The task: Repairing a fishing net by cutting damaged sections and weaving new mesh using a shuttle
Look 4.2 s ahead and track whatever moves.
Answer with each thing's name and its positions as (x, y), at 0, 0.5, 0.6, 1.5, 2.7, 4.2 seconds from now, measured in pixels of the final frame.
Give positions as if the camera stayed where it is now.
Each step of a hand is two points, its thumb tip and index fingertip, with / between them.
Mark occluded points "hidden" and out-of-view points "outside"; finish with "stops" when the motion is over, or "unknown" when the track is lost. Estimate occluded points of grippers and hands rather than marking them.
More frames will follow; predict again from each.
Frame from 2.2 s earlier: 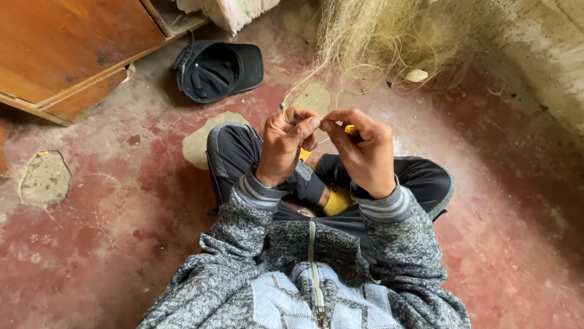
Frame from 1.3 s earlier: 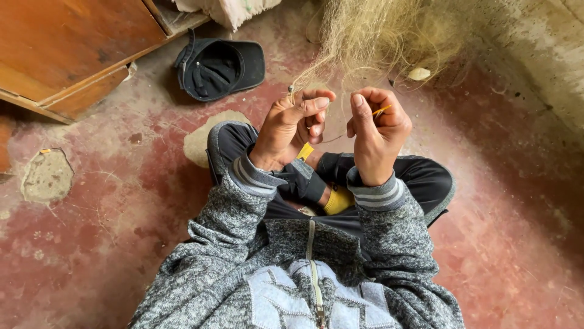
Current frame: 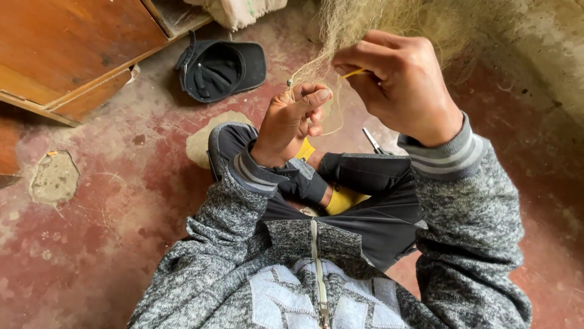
yellow netting shuttle: (356, 73) (343, 35) (340, 30) (352, 30) (335, 90) (377, 61)
pale tangled fishing net: (360, 20) (312, 45) (309, 45) (317, 33) (373, 30) (361, 4)
left hand: (326, 95)/(324, 95) (319, 95)/(320, 96) (318, 95)/(319, 96) (314, 95)/(313, 99) (305, 69)/(308, 66) (293, 74)/(295, 83)
right hand: (350, 62)/(339, 64) (330, 27)/(317, 38) (329, 26)/(316, 35) (323, 36)/(339, 49) (307, 76)/(310, 66) (344, 64)/(336, 60)

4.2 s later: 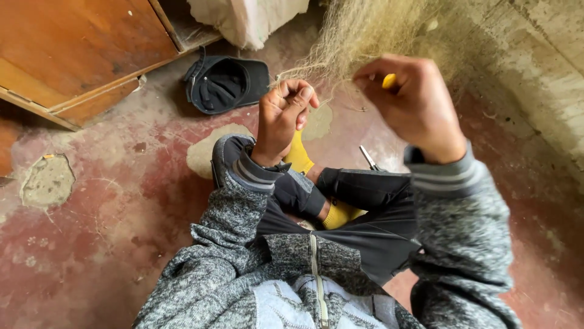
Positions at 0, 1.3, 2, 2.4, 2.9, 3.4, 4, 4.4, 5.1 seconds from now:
yellow netting shuttle: (389, 81) (431, 65) (391, 145) (263, 197) (290, 186) (359, 141) (352, 107) (358, 101) (337, 93)
pale tangled fishing net: (374, 32) (358, 43) (371, 49) (378, 55) (381, 55) (377, 50) (369, 41) (368, 46) (363, 46)
left hand: (309, 89)/(310, 98) (292, 91)/(295, 95) (297, 108)/(297, 122) (306, 125)/(312, 137) (307, 119)/(307, 131) (303, 116)/(304, 126) (301, 101)/(304, 110) (290, 94)/(296, 102) (294, 104)/(299, 111)
right hand: (358, 83)/(352, 79) (400, 55)/(395, 61) (346, 120)/(339, 121) (263, 177)/(250, 161) (251, 184)/(276, 135) (364, 121)/(360, 130) (370, 99)/(350, 110) (359, 106)/(344, 98) (335, 91)/(331, 89)

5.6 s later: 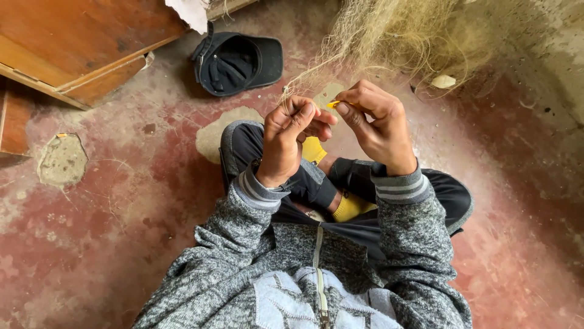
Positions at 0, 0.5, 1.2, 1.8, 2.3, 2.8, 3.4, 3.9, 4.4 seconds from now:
yellow netting shuttle: (338, 104) (323, 117) (348, 106) (348, 110) (346, 113) (350, 122) (400, 99) (409, 117) (427, 139)
pale tangled fishing net: (392, 37) (396, 39) (400, 43) (398, 44) (401, 47) (401, 47) (392, 45) (394, 47) (379, 47)
left hand: (310, 107)/(315, 114) (314, 109)/(319, 115) (316, 107)/(319, 116) (313, 114)/(317, 120) (306, 107)/(321, 124) (307, 113)/(323, 124) (295, 115)/(307, 117) (310, 116)/(312, 113) (306, 114)/(304, 114)
right hand: (338, 102)/(333, 102) (325, 118)/(321, 108) (357, 115)/(346, 105) (348, 108)/(342, 106) (350, 113)/(349, 108) (348, 114)/(344, 114) (389, 98)/(398, 96) (395, 120)/(383, 122) (398, 137)/(389, 135)

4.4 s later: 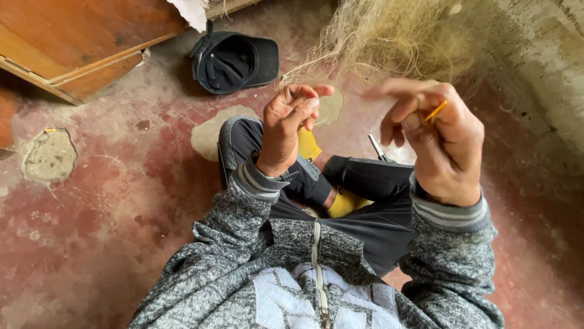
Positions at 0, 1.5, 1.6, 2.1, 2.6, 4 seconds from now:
yellow netting shuttle: (436, 111) (381, 72) (359, 71) (344, 67) (351, 54) (329, 169)
pale tangled fishing net: (385, 38) (386, 26) (387, 26) (392, 19) (396, 16) (409, 32)
left hand: (314, 102)/(312, 101) (314, 106)/(305, 100) (317, 106)/(308, 102) (324, 105)/(317, 102) (321, 107)/(323, 105) (328, 115)/(327, 113)
right hand: (410, 110)/(402, 108) (382, 79)/(375, 79) (366, 82)/(357, 78) (350, 79)/(358, 55) (354, 54)/(351, 49) (343, 166)/(324, 170)

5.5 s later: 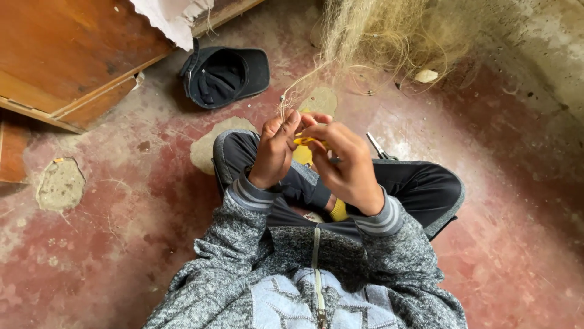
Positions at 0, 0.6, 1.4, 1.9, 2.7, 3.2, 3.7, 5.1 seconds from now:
yellow netting shuttle: (308, 141) (328, 127) (353, 110) (342, 108) (404, 155) (336, 185) (324, 190) (342, 182)
left hand: (298, 112)/(316, 125) (309, 115)/(317, 126) (308, 122)/(316, 132) (313, 125)/(323, 132) (290, 115)/(301, 126) (292, 120)/(302, 132) (291, 123)/(302, 135) (328, 90)/(293, 111)
right hand: (307, 141)/(299, 135) (345, 145)/(341, 144) (348, 104)/(339, 99) (342, 104)/(340, 86) (398, 156)/(401, 148) (331, 185)/(321, 179) (322, 192)/(312, 190) (334, 183)/(325, 178)

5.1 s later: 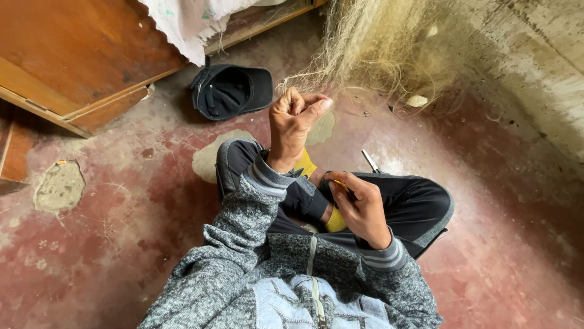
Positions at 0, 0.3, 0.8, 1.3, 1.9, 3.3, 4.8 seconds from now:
yellow netting shuttle: (341, 185) (347, 183) (344, 184) (341, 185) (342, 183) (359, 176) (350, 170)
pale tangled fishing net: (374, 48) (381, 46) (384, 45) (388, 46) (391, 47) (382, 44) (381, 38)
left hand: (330, 100)/(299, 117) (325, 95)/(301, 112) (345, 102)/(312, 100) (350, 104)/(318, 100) (356, 101)/(324, 99) (306, 85)/(295, 99) (321, 72)/(320, 62)
right hand: (333, 185)/(325, 181) (340, 184)/(332, 178) (339, 186)/(329, 180) (338, 187)/(330, 181) (340, 186)/(331, 179) (354, 177)/(345, 169) (347, 171)/(338, 164)

